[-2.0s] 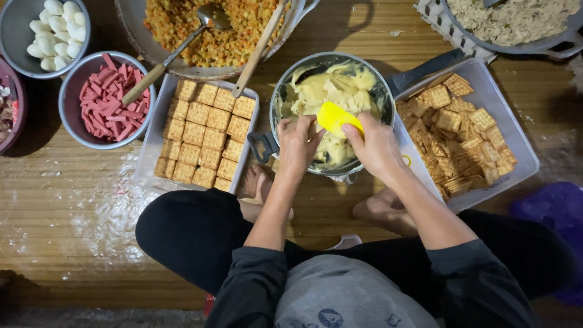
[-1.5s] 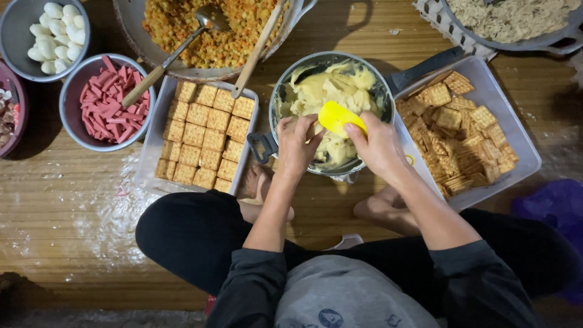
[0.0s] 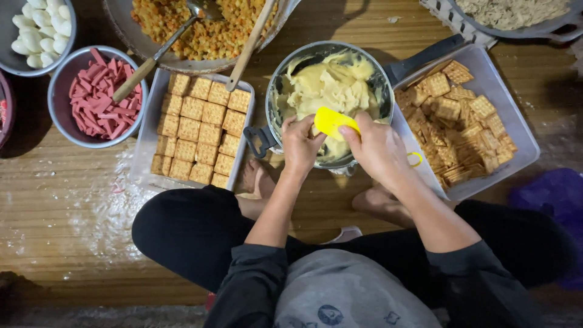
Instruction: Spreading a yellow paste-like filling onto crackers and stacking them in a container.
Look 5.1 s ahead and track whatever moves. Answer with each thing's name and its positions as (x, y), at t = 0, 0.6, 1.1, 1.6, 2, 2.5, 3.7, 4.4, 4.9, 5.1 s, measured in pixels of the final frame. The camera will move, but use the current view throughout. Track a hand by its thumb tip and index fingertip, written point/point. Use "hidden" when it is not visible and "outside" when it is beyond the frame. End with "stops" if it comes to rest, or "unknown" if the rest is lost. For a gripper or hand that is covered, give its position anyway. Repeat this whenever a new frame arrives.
yellow spatula: (345, 125) (385, 122) (412, 119) (349, 119) (351, 118) (382, 117) (393, 116) (353, 118) (353, 118) (360, 114)
filled cracker sandwich: (313, 130) (318, 123) (312, 122) (316, 126) (318, 126) (320, 120) (305, 117) (317, 124) (317, 125) (323, 123)
left hand: (329, 129)/(322, 116) (331, 126)/(318, 118) (330, 130)/(302, 106) (335, 128)/(324, 114) (337, 128)/(327, 114) (330, 125)/(320, 112) (319, 121)/(306, 110) (332, 128)/(324, 114) (332, 127)/(322, 115) (335, 125)/(325, 116)
right hand: (340, 129)/(354, 132) (385, 126)/(395, 134) (414, 121)/(425, 128) (340, 122)/(355, 127) (345, 122)/(358, 128) (381, 120)/(391, 125) (393, 118)/(404, 124) (346, 121)/(360, 127) (346, 123)/(361, 131) (352, 118)/(365, 127)

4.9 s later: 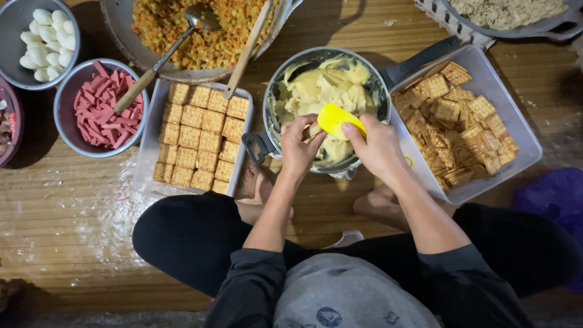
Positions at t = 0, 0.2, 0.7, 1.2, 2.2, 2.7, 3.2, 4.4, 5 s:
yellow spatula: (347, 123) (354, 118) (392, 133) (353, 120) (398, 135) (343, 123) (357, 119) (372, 113) (362, 120)
left hand: (327, 133)/(317, 120) (330, 130)/(319, 122) (319, 126)/(298, 118) (328, 131)/(316, 121) (319, 130)/(299, 120) (326, 132)/(319, 115) (332, 132)/(322, 119) (327, 128)/(319, 117) (334, 131)/(324, 119)
right hand: (340, 128)/(356, 136) (346, 123)/(361, 131) (393, 136)/(398, 142) (344, 126)/(360, 130) (401, 135)/(411, 136) (335, 127)/(350, 131) (348, 127)/(363, 134) (366, 117)/(381, 122) (356, 122)/(369, 134)

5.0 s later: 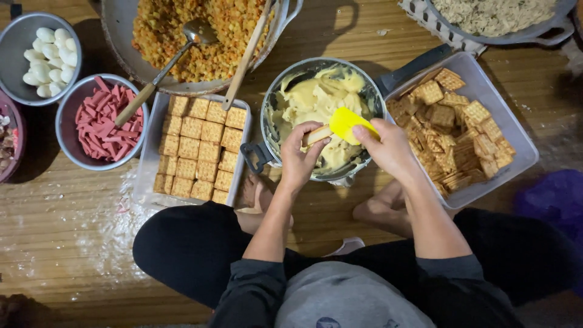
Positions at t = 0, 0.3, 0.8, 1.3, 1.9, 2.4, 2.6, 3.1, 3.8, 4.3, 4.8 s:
yellow spatula: (358, 128) (360, 126) (410, 142) (333, 133) (347, 153) (299, 152) (305, 158) (294, 152) (299, 121) (307, 133) (304, 126)
filled cracker sandwich: (317, 135) (316, 134) (301, 132) (301, 133) (285, 128) (265, 127) (267, 126) (262, 125) (272, 124) (271, 130) (277, 133)
left hand: (331, 139)/(321, 128) (327, 138)/(315, 125) (317, 141)/(300, 120) (310, 137)/(302, 122) (293, 126)/(284, 123) (262, 124)/(258, 123) (267, 125)/(262, 124) (261, 122)/(256, 120) (284, 124)/(270, 117) (281, 129)/(269, 120) (287, 131)/(276, 119)
right hand: (352, 130)/(366, 141) (354, 137)/(367, 143) (411, 143)/(421, 148) (327, 140)/(347, 144) (354, 154)/(358, 156) (307, 151)/(309, 152) (313, 158)/(317, 159) (301, 154)/(304, 158) (309, 135)/(308, 127) (324, 139)/(319, 131) (300, 135)/(319, 135)

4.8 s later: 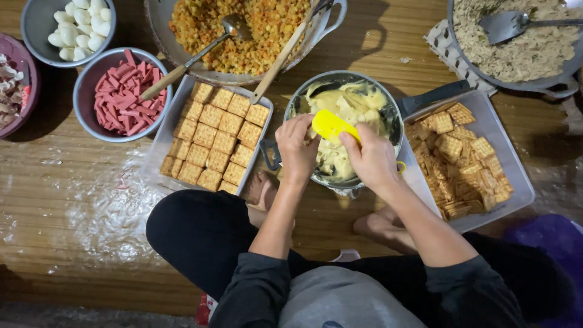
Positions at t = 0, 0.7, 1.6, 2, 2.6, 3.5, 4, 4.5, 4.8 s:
yellow spatula: (340, 128) (366, 119) (356, 128) (379, 129) (387, 122) (419, 122) (425, 121) (365, 157) (356, 164)
filled cracker sandwich: (312, 130) (326, 127) (324, 129) (335, 128) (153, 127) (232, 168) hidden hidden hidden
left hand: (321, 131)/(315, 117) (331, 130)/(324, 120) (331, 134)/(326, 122) (340, 134)/(326, 118) (137, 138)/(146, 122) (236, 162)/(222, 170) (247, 154)/(243, 165) (453, 116)/(454, 110) (448, 161)/(448, 164)
right hand: (336, 135)/(351, 140) (363, 125)/(374, 132) (352, 134)/(365, 144) (383, 134)/(390, 140) (393, 131)/(394, 143) (423, 133)/(430, 145) (430, 135)/(437, 139) (367, 179)/(370, 167) (384, 173)/(383, 169)

